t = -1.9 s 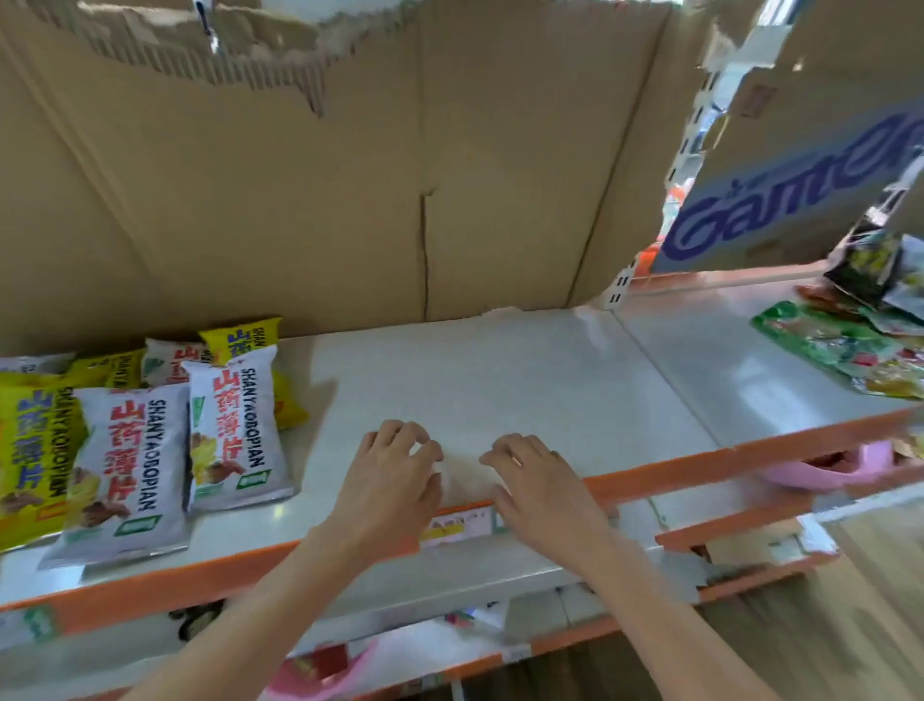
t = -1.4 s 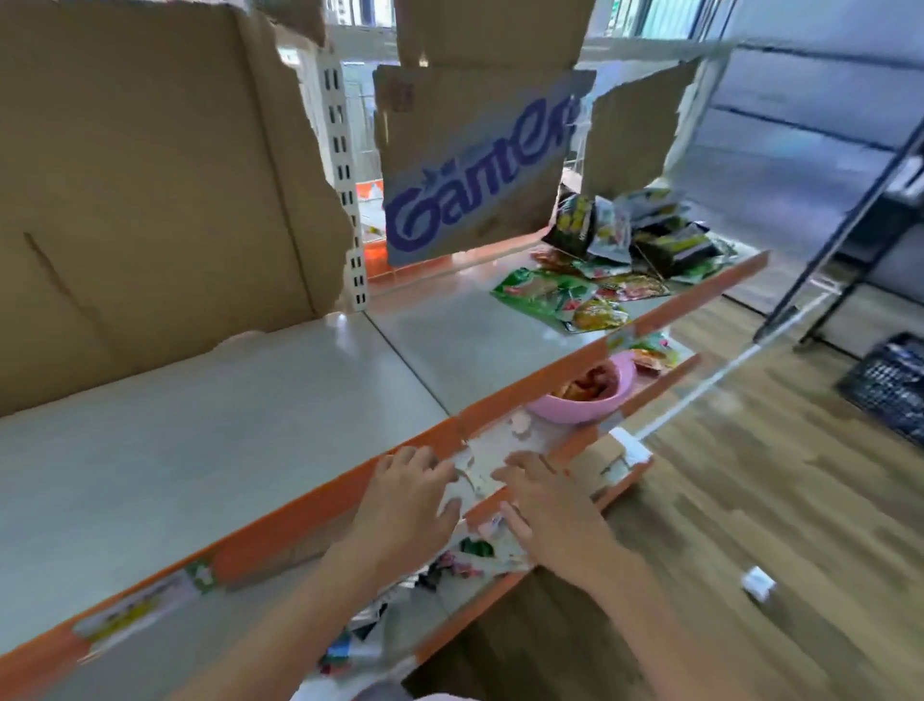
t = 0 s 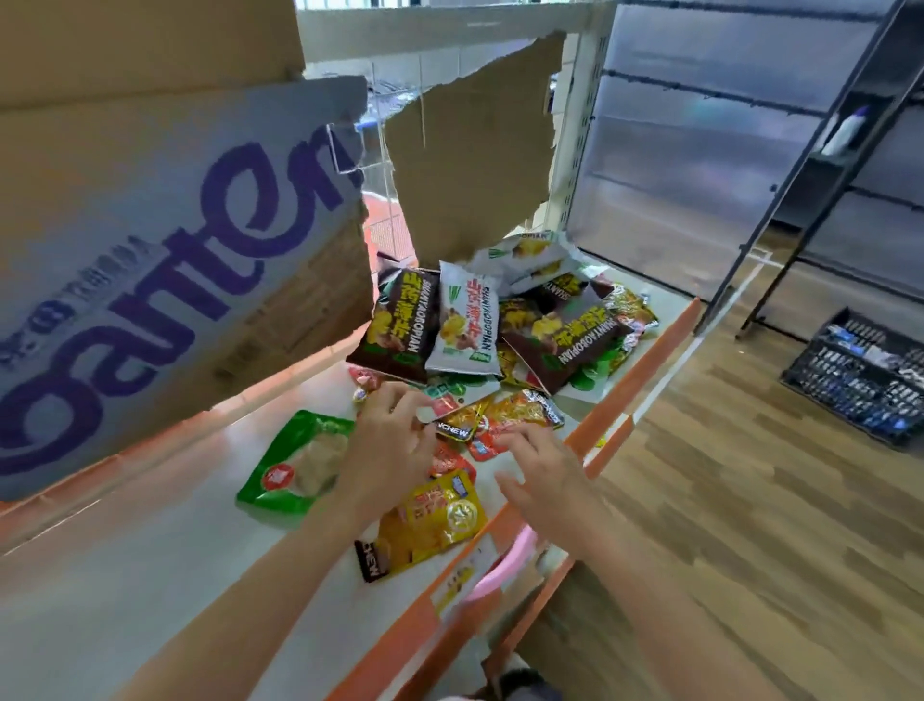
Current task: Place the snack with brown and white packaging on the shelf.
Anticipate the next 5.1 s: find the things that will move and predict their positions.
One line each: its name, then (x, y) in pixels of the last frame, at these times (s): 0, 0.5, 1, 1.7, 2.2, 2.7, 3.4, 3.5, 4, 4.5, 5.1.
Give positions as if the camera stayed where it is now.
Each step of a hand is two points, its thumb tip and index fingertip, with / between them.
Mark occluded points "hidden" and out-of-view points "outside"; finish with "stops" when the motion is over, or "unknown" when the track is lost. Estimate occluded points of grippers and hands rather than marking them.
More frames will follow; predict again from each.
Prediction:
brown yam chip bag: (400, 321) (417, 310) (441, 345) (264, 654) hidden hidden hidden hidden hidden hidden hidden
white yam chip bag: (466, 319) (471, 320) (477, 350) (332, 538) outside hidden hidden hidden hidden hidden hidden
left hand: (429, 422)/(430, 401) (421, 335)/(381, 313) (451, 379)/(390, 338) (333, 621)/(248, 638) unknown
right hand: (493, 464)/(491, 435) (479, 330)/(497, 309) (463, 352)/(466, 332) (310, 557)/(308, 529) outside unknown

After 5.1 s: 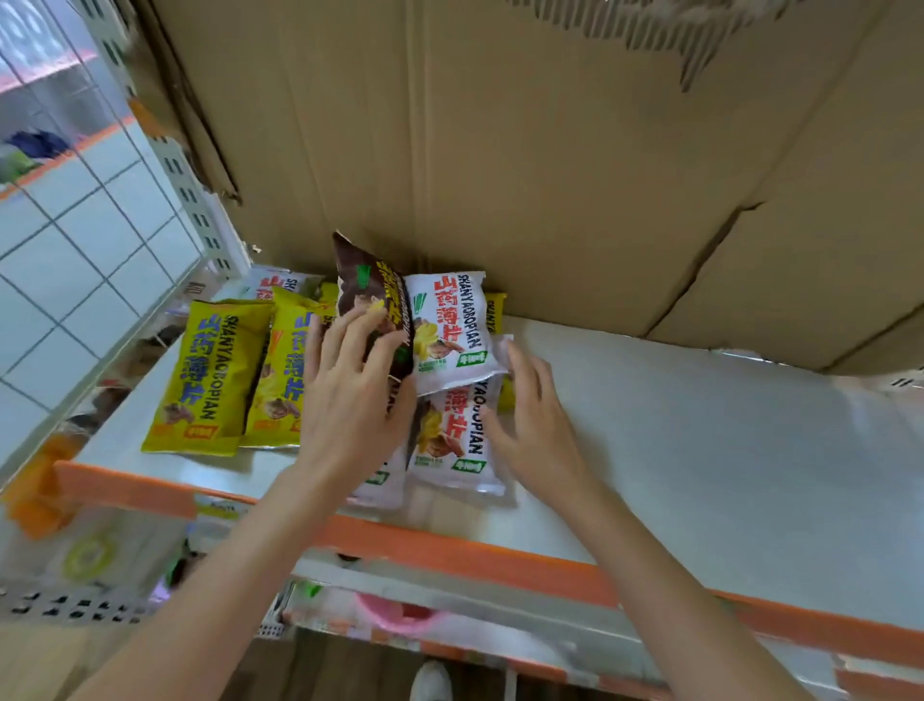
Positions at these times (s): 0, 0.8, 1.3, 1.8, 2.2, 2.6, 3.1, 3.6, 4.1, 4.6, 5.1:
left hand: (408, 376)/(397, 340) outside/(891, 698) outside outside outside outside outside outside outside outside outside
right hand: (482, 400)/(501, 341) outside outside outside outside outside outside outside outside outside outside

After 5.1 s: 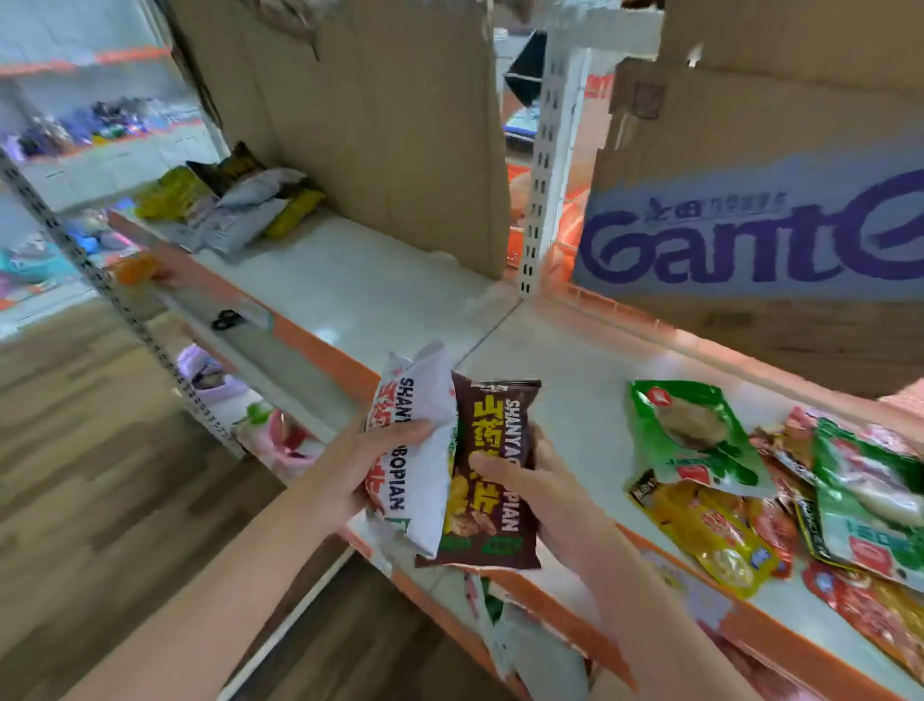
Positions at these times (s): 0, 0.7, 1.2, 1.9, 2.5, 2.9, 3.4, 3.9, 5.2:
white yam chip bag: (414, 448) (19, 471) (103, 351) (287, 237) (312, 213) (307, 224) stops
brown yam chip bag: (488, 471) (111, 439) (166, 318) (317, 256) (334, 226) (337, 238) stops
left hand: (436, 443)/(437, 421) (11, 415)/(55, 430) (88, 300)/(129, 325) (283, 232)/(278, 217) (315, 238)/(323, 231) (301, 246)/(318, 247) (336, 333)/(341, 346) (380, 492)/(392, 502) (887, 522)/(909, 510)
right hand: (461, 475)/(483, 427) (67, 439)/(116, 405) (139, 302)/(162, 292) (307, 263)/(345, 240) (318, 232)/(344, 245) (313, 265)/(334, 262) (353, 380)/(363, 380) (360, 615)/(382, 593) outside

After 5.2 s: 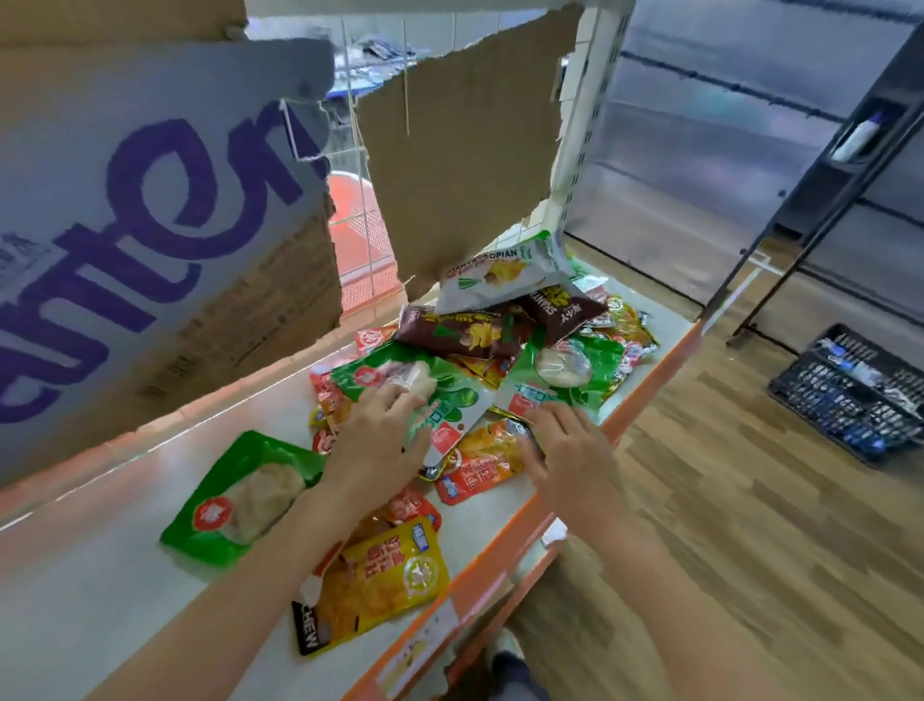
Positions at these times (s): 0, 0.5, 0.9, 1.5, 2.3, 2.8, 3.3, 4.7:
brown yam chip bag: (465, 332) (481, 331) (480, 333) (470, 340) (360, 500) outside hidden hidden
brown yam chip bag: (560, 306) (562, 306) (542, 321) (558, 348) (451, 444) outside hidden hidden
left hand: (428, 421)/(424, 396) (458, 308)/(408, 317) (484, 325)/(426, 321) (470, 359)/(451, 337) (386, 487)/(309, 488) outside unknown
right hand: (520, 432)/(527, 425) (564, 307)/(575, 291) (527, 320)/(546, 300) (548, 357)/(544, 333) (441, 472)/(430, 432) outside unknown

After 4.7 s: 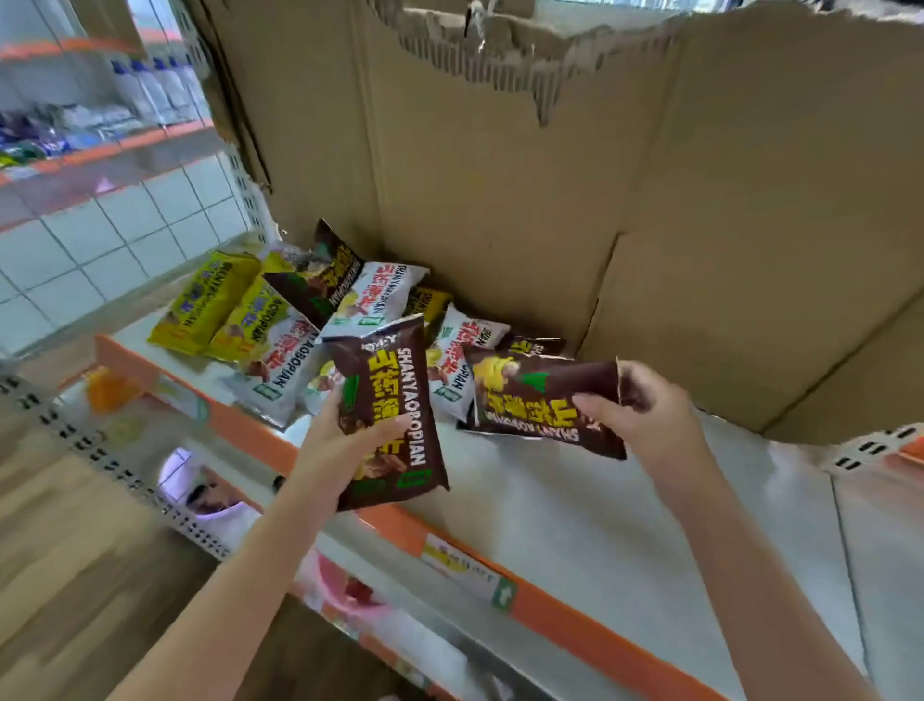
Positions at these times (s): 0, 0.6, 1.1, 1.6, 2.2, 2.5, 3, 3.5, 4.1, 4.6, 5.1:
brown yam chip bag: (385, 413) (411, 424) (409, 416) (403, 434) stops
brown yam chip bag: (549, 402) (485, 417) (490, 447) (493, 455) stops
left hand: (423, 432)/(390, 391) (420, 422)/(387, 373) (433, 467)/(443, 459) outside/(688, 685) outside outside outside outside outside outside outside
right hand: (573, 401)/(580, 377) (432, 446)/(504, 411) (483, 470)/(506, 465) outside outside outside outside outside outside outside outside

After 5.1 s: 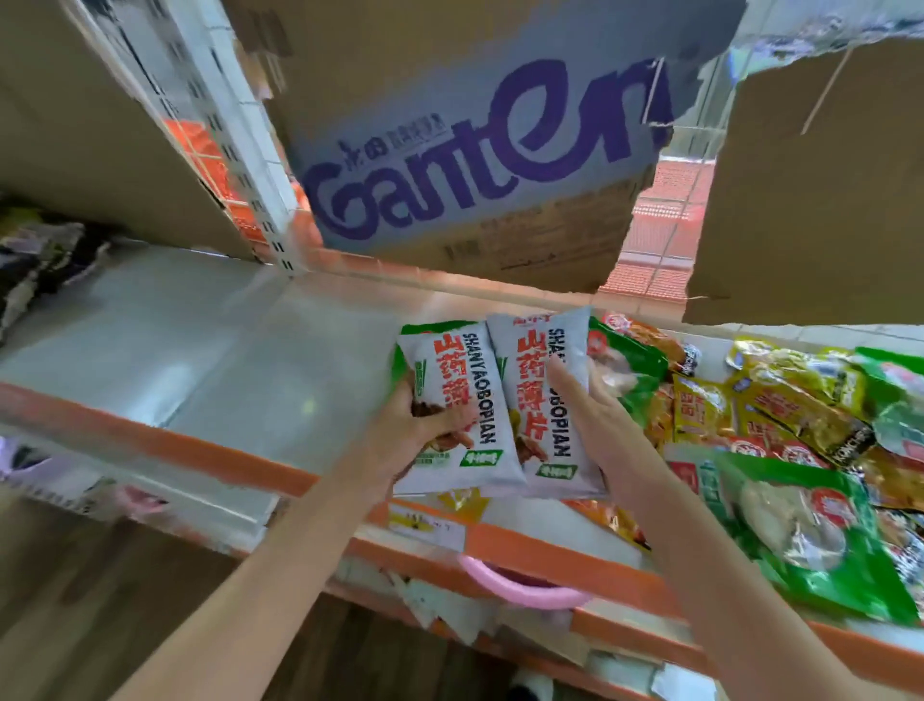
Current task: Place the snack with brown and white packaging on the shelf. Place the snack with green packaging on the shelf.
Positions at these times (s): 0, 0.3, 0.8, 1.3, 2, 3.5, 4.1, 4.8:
white yam chip bag: (549, 402) (362, 438) outside outside (31, 279) (10, 279) hidden hidden
white yam chip bag: (458, 408) (250, 454) outside outside outside outside hidden hidden
left hand: (474, 417)/(462, 388) (276, 469)/(286, 436) outside outside outside (44, 382)/(78, 374) (147, 516)/(190, 513) (412, 403)/(447, 373)
right hand: (549, 348)/(549, 334) (332, 428)/(337, 402) outside outside (20, 287)/(34, 267) (71, 440)/(90, 417) (110, 628)/(159, 604) (371, 482)/(407, 482)

